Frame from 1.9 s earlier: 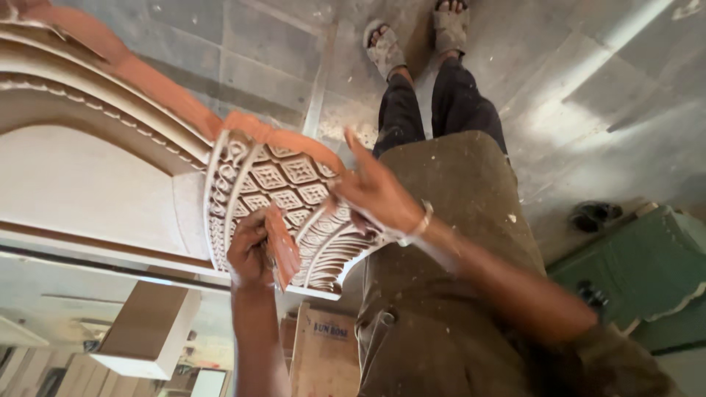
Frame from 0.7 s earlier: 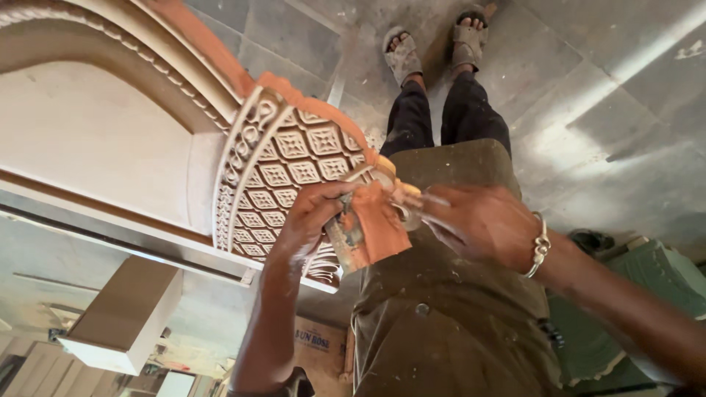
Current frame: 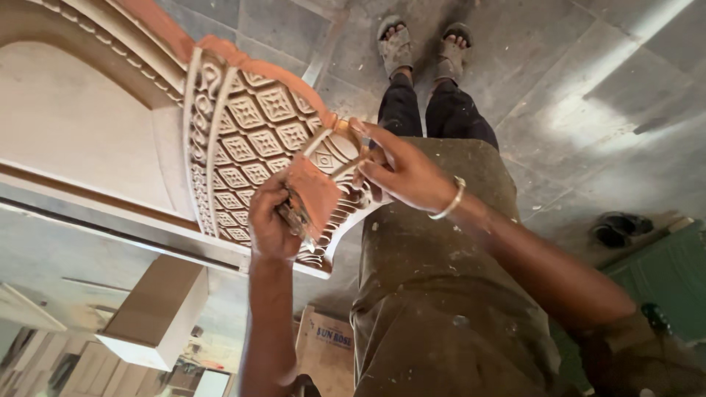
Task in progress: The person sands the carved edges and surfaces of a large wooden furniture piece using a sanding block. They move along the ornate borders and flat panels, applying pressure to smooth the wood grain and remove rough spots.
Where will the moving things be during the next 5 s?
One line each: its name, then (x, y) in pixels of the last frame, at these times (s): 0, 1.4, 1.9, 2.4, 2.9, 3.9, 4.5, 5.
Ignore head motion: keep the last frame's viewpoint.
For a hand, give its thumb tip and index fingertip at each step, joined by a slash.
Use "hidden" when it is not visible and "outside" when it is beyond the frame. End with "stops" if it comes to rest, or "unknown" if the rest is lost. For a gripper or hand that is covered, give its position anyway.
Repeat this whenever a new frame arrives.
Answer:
metal scraper blade with orange putty: (310, 200) (287, 185) (290, 185) (331, 217) (373, 242) (317, 210) (306, 204) (297, 200)
left hand: (278, 196)/(294, 170) (255, 177)/(277, 155) (259, 172)/(277, 152) (306, 190)/(320, 176) (351, 215)/(373, 203) (286, 188)/(304, 174) (275, 184)/(298, 167) (266, 181)/(292, 162)
right hand: (362, 169)/(350, 124) (347, 169)/(336, 116) (344, 157)/(337, 113) (382, 214)/(349, 192) (415, 247)/(375, 221) (363, 215)/(363, 156) (376, 195)/(371, 149) (361, 191)/(370, 133)

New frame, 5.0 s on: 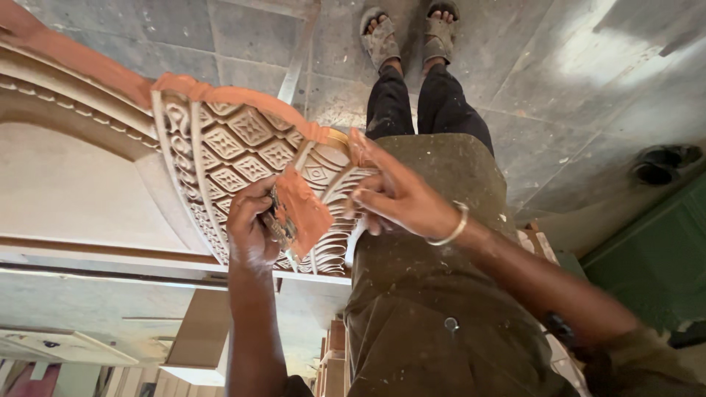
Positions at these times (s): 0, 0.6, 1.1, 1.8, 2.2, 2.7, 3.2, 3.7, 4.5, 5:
metal scraper blade with orange putty: (298, 214) (284, 215) (294, 218) (305, 221) (314, 227) (303, 224) (303, 224) (344, 228) (333, 229) (352, 235)
left hand: (261, 202)/(285, 175) (246, 201)/(267, 175) (264, 203)/(282, 184) (274, 199)/(290, 181) (284, 203)/(302, 189) (273, 200)/(288, 182) (275, 203)/(291, 187) (316, 208)/(329, 193) (304, 217)/(320, 196) (324, 221)/(336, 204)
right hand: (358, 195)/(356, 129) (332, 195)/(349, 127) (345, 196)/(329, 134) (325, 182)/(339, 118) (370, 228)/(360, 161) (350, 190)/(360, 126) (334, 180)/(328, 118) (416, 241)/(380, 232) (394, 201)/(370, 151) (406, 236)/(370, 187)

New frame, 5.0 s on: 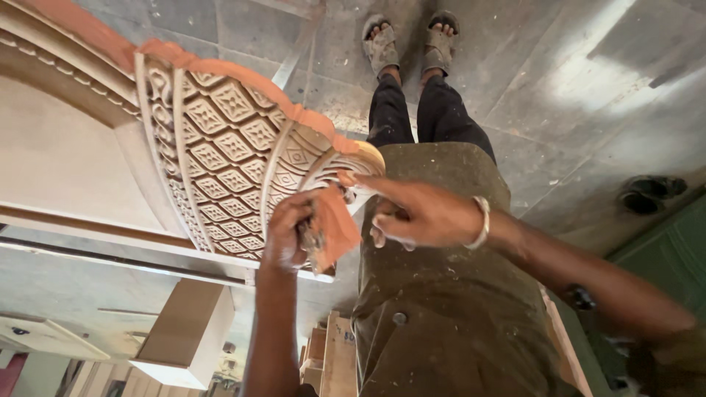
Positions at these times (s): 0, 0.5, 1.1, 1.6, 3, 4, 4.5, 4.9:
metal scraper blade with orange putty: (331, 228) (391, 239) (372, 222) (331, 216) (319, 225) (310, 239) (314, 258) (292, 252)
left hand: (305, 211)/(318, 195) (367, 212)/(383, 199) (340, 206)/(353, 189) (303, 207)/(316, 185) (292, 210)/(309, 190) (289, 228)/(305, 205) (297, 247)/(318, 224) (278, 242)/(295, 224)
right hand: (380, 225)/(350, 172) (439, 254)/(400, 216) (446, 243)/(406, 235) (383, 190)/(369, 135) (385, 184)/(373, 142) (379, 215)/(397, 169) (371, 202)/(403, 158) (350, 218)/(393, 178)

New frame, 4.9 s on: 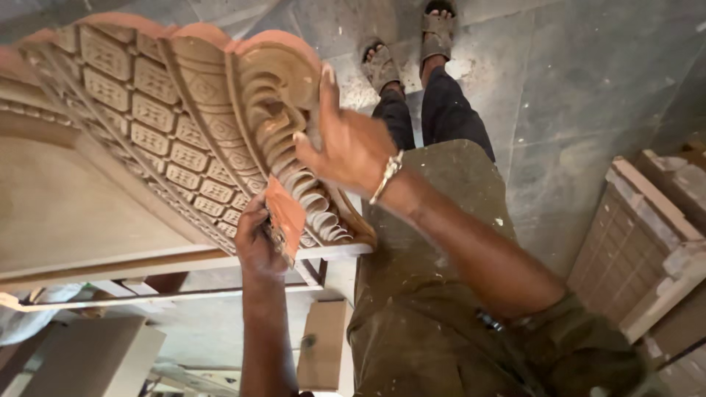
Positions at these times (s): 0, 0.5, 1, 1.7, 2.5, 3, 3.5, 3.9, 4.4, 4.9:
metal scraper blade with orange putty: (284, 219) (278, 211) (268, 224) (383, 236) (314, 234) (292, 237) (288, 243) (295, 262) (319, 279) (331, 289)
left hand: (259, 211)/(276, 186) (257, 196)/(272, 175) (248, 214)/(266, 187) (354, 221)/(363, 205) (285, 226)/(305, 202) (266, 228)/(285, 203) (264, 234)/(279, 211) (271, 253)/(290, 232) (297, 270)/(313, 247) (309, 288)/(320, 267)
right hand: (304, 142)/(338, 68) (325, 136)/(333, 69) (302, 122)/(332, 55) (465, 255)/(431, 236) (330, 154)/(348, 99) (310, 120)/(326, 95) (350, 210)/(349, 179) (345, 191)/(350, 154) (380, 246)/(373, 226) (373, 220)/(362, 196)

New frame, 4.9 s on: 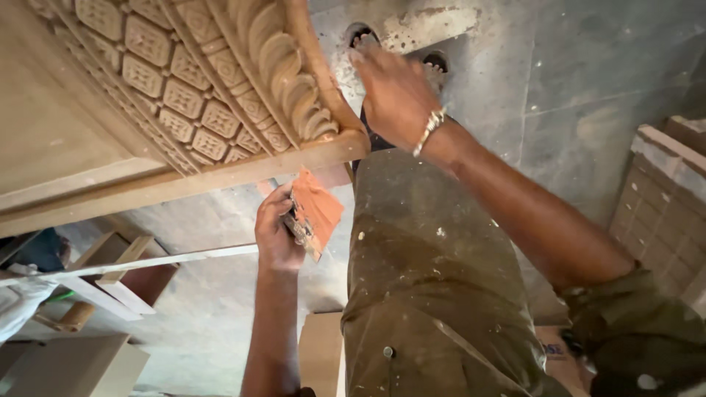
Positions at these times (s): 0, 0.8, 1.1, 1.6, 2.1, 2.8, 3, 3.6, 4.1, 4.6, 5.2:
metal scraper blade with orange putty: (314, 213) (322, 215) (327, 218) (357, 225) (397, 216) (344, 196) (369, 205) (476, 339) (521, 266) (452, 291) outside
left hand: (284, 206)/(301, 183) (295, 203)/(316, 179) (298, 208)/(318, 185) (332, 219)/(350, 197) (375, 191)/(396, 171) (316, 189)/(330, 166) (339, 204)/(349, 179) (412, 332)/(427, 302) (458, 266)/(480, 251) (404, 298)/(413, 283) outside
right hand: (369, 96)/(354, 60) (392, 150)/(381, 117) (390, 184)/(384, 144) (416, 189)/(393, 150) (438, 221)/(385, 199) (370, 49)/(350, 39) (413, 100)/(359, 110) (532, 394)/outside (595, 335)/(495, 346) outside/(468, 381) outside

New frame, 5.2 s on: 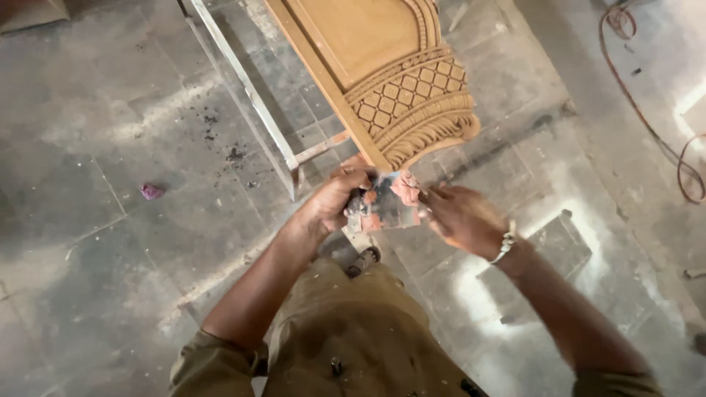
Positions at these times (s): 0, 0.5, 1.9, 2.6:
metal scraper blade with orange putty: (383, 203) (353, 193) (357, 189) (252, 217)
left hand: (370, 183)/(381, 176) (334, 177)/(353, 167) (331, 180)/(340, 173) (228, 217)/(240, 203)
right hand: (433, 213)/(418, 189) (400, 203)/(386, 166) (390, 160)/(392, 164) (329, 187)/(333, 192)

